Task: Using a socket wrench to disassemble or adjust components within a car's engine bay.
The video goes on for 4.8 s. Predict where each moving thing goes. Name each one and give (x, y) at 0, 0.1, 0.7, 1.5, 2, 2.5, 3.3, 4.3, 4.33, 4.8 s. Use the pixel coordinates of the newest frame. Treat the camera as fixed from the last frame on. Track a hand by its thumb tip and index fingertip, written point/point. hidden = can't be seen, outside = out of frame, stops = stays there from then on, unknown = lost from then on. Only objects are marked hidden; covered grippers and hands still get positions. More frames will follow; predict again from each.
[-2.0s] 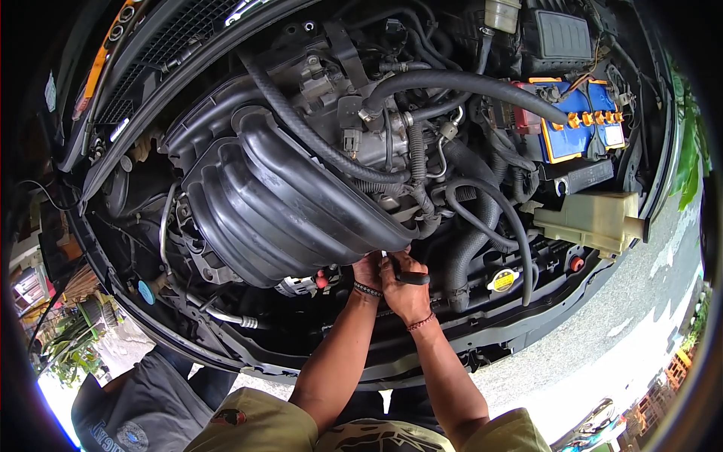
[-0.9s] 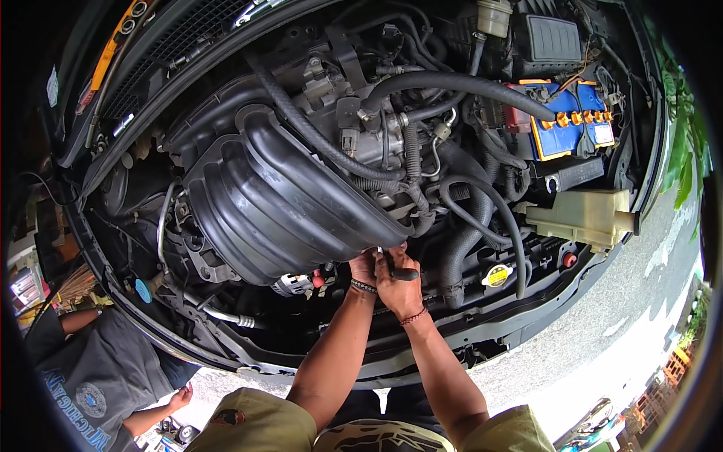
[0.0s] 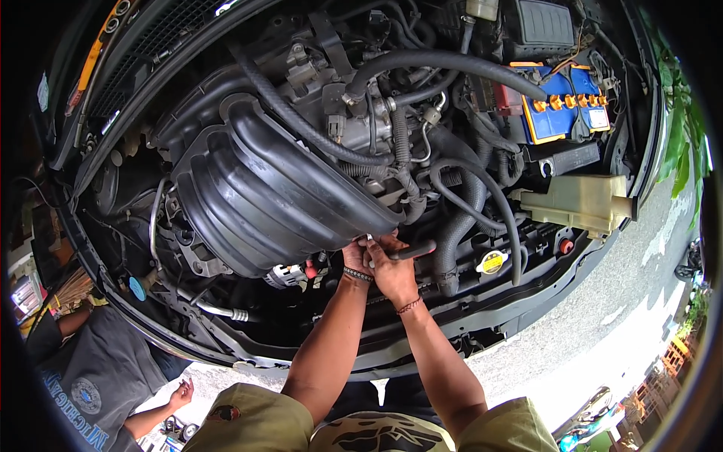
ratchet socket wrench with black and red handle: (401, 254) (406, 252) (357, 237) (380, 251) (408, 243) (409, 246) (440, 226) (417, 240) stops
left hand: (350, 220)/(356, 231) (353, 222)/(355, 238) (329, 222)/(352, 204) (347, 224)/(362, 217) (353, 219)/(362, 227) (345, 218)/(358, 230) (461, 226)/(439, 225) (362, 225)/(377, 229) (364, 222)/(382, 227) (357, 213)/(379, 221)
right hand: (372, 241)/(366, 242) (373, 241)/(364, 244) (352, 252)/(361, 233) (368, 244)/(368, 237) (372, 235)/(367, 240) (369, 232)/(365, 239) (367, 230)/(366, 238) (374, 230)/(373, 237) (372, 232)/(372, 239) (377, 228)/(373, 233)

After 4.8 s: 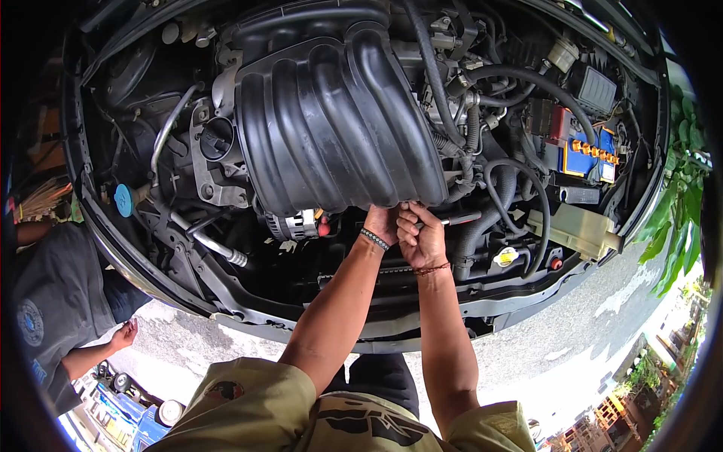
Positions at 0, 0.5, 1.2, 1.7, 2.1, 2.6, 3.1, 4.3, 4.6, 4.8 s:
ratchet socket wrench with black and red handle: (445, 221) (442, 223) (394, 223) (433, 219) (428, 219) (440, 215) stops
left hand: (387, 184)/(406, 197) (391, 182)/(412, 192) (393, 177)/(409, 185) (396, 181)/(411, 188) (403, 201)/(415, 202) (411, 198)/(419, 200) (411, 204)/(411, 205) (407, 205)/(407, 204) (406, 206)/(410, 204) (410, 205)/(409, 212)
right hand: (411, 201)/(406, 205) (411, 205)/(407, 206) (404, 206)/(405, 209) (404, 204)/(397, 211) (411, 210)/(409, 223) (420, 214)/(416, 227) (416, 216)/(420, 230) stops

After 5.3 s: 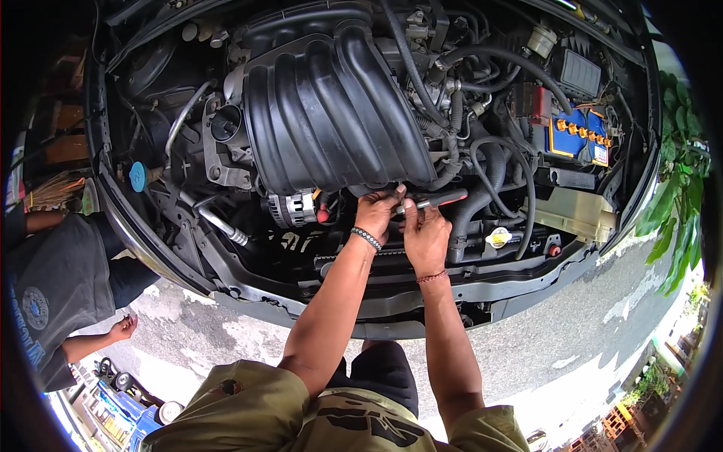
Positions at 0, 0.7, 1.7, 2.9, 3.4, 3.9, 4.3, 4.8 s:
ratchet socket wrench with black and red handle: (427, 202) (428, 205) (428, 208) (401, 207) (426, 206) (419, 206) (417, 207) (413, 208)
right hand: (410, 199)/(412, 208) (404, 200)/(406, 205) (407, 203)/(403, 217) (397, 215)/(410, 210) (403, 207)/(410, 207) (400, 208)/(407, 210) stops

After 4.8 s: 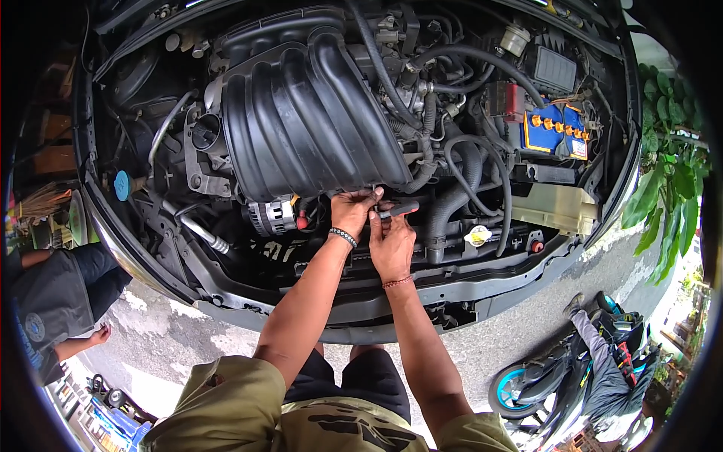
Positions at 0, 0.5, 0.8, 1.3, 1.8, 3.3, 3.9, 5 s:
ratchet socket wrench with black and red handle: (391, 211) (394, 208) (401, 209) (396, 208) (389, 206) (391, 222) (412, 330) (404, 310)
left hand: (379, 189)/(381, 192) (376, 189)/(379, 192) (376, 191)/(384, 192) (379, 191)/(380, 191) (374, 187)/(381, 190) (362, 188)/(374, 187) (343, 224)/(356, 220) (163, 102)/(165, 105)
right hand: (374, 212)/(383, 214) (377, 211)/(385, 216) (379, 209)/(387, 214) (376, 211)/(389, 203) (372, 213)/(385, 209) (379, 233)/(387, 222) (388, 310)/(385, 304) (376, 293)/(373, 295)

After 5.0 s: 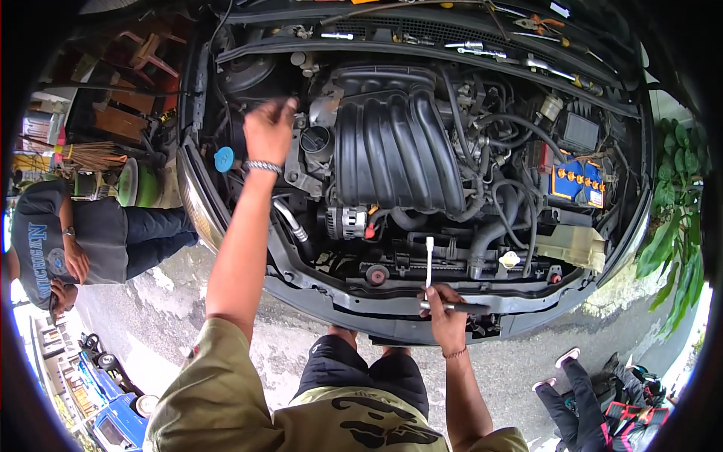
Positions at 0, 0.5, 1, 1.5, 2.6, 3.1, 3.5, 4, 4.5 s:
ratchet socket wrench with black and red handle: (447, 306) (420, 263) (442, 277) (449, 268) (442, 271) (396, 230) (409, 234) (434, 222) (424, 221)
oil dipstick with orange loop handle: (373, 210) (372, 210) (363, 235) (354, 262) (347, 257) (348, 264) hidden hidden hidden
left hand: (294, 105)/(291, 107) (375, 228)/(368, 220) (381, 205)/(376, 199) (350, 266)/(346, 258) (342, 256)/(338, 255) (379, 216)/(380, 216) (390, 217)/(390, 213) (405, 218)/(403, 214) (403, 220)/(405, 220)
right hand: (429, 288)/(424, 292) (401, 256)/(406, 258) (433, 262)/(429, 261) (429, 259)/(427, 255) (421, 260)/(426, 260) (372, 229)/(378, 241) (386, 228)/(387, 230) (419, 242)/(429, 228) (409, 231)/(411, 218)

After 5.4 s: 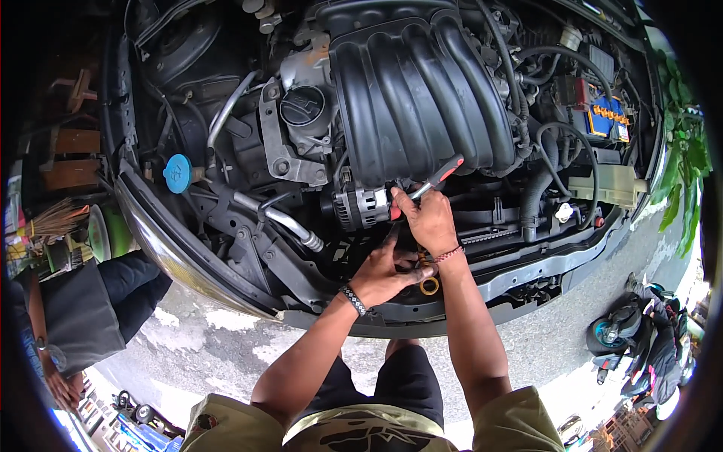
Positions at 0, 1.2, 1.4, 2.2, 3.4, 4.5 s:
ratchet socket wrench with black and red handle: (425, 188) (443, 187) (429, 180) (421, 185) (438, 179) (410, 198)
oil dipstick with orange loop handle: (428, 282) (374, 275) (374, 275) (374, 275) (374, 275) hidden
left hand: (421, 269)/(406, 236) (461, 200)/(457, 175) (467, 178)/(458, 183) (448, 166)/(431, 193) (458, 174)/(439, 187) (410, 195)/(403, 187)
right hand: (397, 194)/(412, 204) (390, 202)/(402, 183) (386, 206)/(400, 185) (388, 205)/(395, 203) (388, 206)/(395, 187) (413, 190)/(406, 203)

